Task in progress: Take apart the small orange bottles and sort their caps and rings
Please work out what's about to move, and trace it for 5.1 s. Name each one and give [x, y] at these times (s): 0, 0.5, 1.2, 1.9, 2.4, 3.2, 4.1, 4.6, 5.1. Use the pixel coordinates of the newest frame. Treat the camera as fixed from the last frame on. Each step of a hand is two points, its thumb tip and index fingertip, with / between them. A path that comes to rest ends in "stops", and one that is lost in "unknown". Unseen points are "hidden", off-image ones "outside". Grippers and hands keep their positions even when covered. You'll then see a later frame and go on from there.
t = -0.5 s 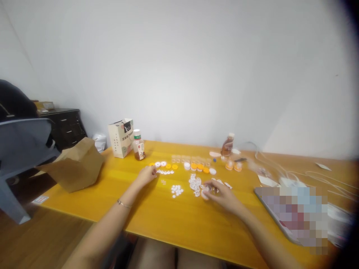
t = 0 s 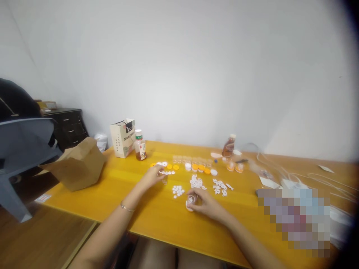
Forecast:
left hand: [165, 177]/[165, 174] [193, 215]/[190, 203] [191, 217]/[193, 205] [191, 214]/[193, 202] [190, 213]/[190, 203] stops
right hand: [190, 204]/[188, 197] [188, 204]/[192, 198] [191, 209]/[190, 195] [192, 207]/[190, 195] [192, 206]/[191, 204] [189, 205]/[190, 199] [190, 204]/[188, 200] stops

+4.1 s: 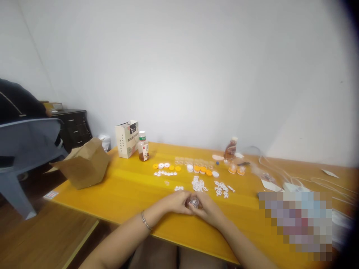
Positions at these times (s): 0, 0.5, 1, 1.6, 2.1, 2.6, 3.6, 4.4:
clear plastic cover: [195, 201] [194, 202] [194, 202] [208, 188] [212, 175] [215, 165] hidden hidden
white plastic insert: hidden hidden hidden [192, 203] [193, 203] [193, 202] [193, 203] [202, 193]
right hand: [192, 204]/[190, 200] [192, 204]/[191, 202] [193, 204]/[191, 203] [205, 187]/[208, 182] unknown

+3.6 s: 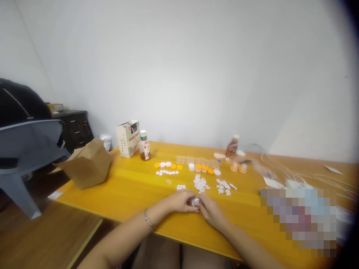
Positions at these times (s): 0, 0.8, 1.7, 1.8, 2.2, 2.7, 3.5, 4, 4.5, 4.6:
white plastic insert: [196, 201] [205, 191] [199, 180] [199, 179] [198, 184] [198, 186] [198, 184] stops
left hand: [199, 213]/[192, 204] [195, 211]/[195, 205] [200, 181]/[202, 178] [200, 182]/[201, 178] [197, 186]/[201, 182] [197, 187]/[201, 183] [198, 187]/[200, 183] [197, 185]/[199, 183] stops
right hand: [198, 202]/[196, 205] [200, 192]/[204, 194] [201, 182]/[200, 189] [200, 181]/[199, 186] [200, 179]/[196, 183] [198, 182]/[194, 183] [198, 180]/[197, 182] [199, 178]/[200, 180] [199, 182]/[199, 183] [199, 183]/[199, 184]

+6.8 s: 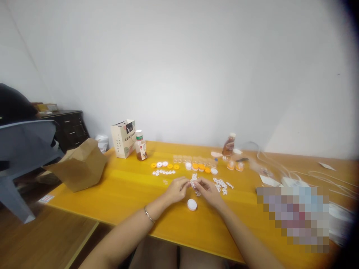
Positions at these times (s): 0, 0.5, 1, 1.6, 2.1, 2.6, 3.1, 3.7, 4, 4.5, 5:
white round cap: [192, 204] [192, 204] [192, 204] [192, 204] [192, 204] [192, 204] [192, 204] [192, 203] [192, 204] [192, 203] [202, 182]
left hand: [190, 183]/[192, 188] [190, 182]/[192, 187] [190, 182]/[191, 188] [187, 181]/[190, 185] [189, 182]/[191, 186] [190, 183]/[191, 187] [192, 189]/[191, 191] [191, 214]/[192, 198] [191, 213]/[193, 201] stops
right hand: [195, 182]/[193, 186] [194, 181]/[192, 183] [193, 180]/[193, 183] [194, 183]/[193, 184] [195, 183]/[193, 184] [194, 181]/[192, 179] [225, 176]/[221, 177] [224, 180]/[221, 181] [222, 180]/[222, 181] [194, 210]/[195, 202] [204, 186]/[204, 183]

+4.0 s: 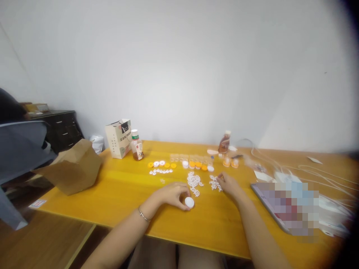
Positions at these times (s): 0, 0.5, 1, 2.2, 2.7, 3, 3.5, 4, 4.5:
white round cap: [190, 202] [189, 201] [199, 180] [204, 165] stops
left hand: [188, 211]/[190, 199] [189, 210]/[188, 201] [187, 209]/[189, 201] [187, 209]/[190, 200] [190, 206]/[187, 199] [191, 207]/[188, 202] [187, 204]/[186, 201] stops
right hand: [218, 177]/[218, 178] [192, 207]/[192, 200] [201, 184]/[200, 180] [194, 181]/[195, 181] [194, 209]/[190, 199] [192, 208]/[191, 201] [189, 205]/[191, 200] stops

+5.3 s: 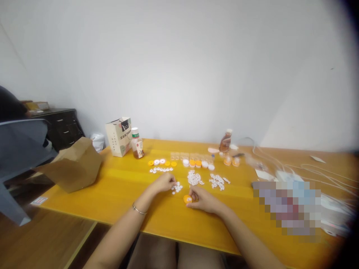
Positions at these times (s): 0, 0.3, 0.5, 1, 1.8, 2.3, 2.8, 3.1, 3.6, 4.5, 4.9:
left hand: [176, 184]/[175, 187] [175, 184]/[175, 186] [180, 186]/[180, 186] [190, 202]/[191, 200] [191, 198]/[192, 197] [190, 196]/[190, 196] [179, 182]/[176, 184] [175, 182]/[172, 186] [180, 184]/[177, 186] [189, 195]/[189, 197] [189, 195]/[185, 196]

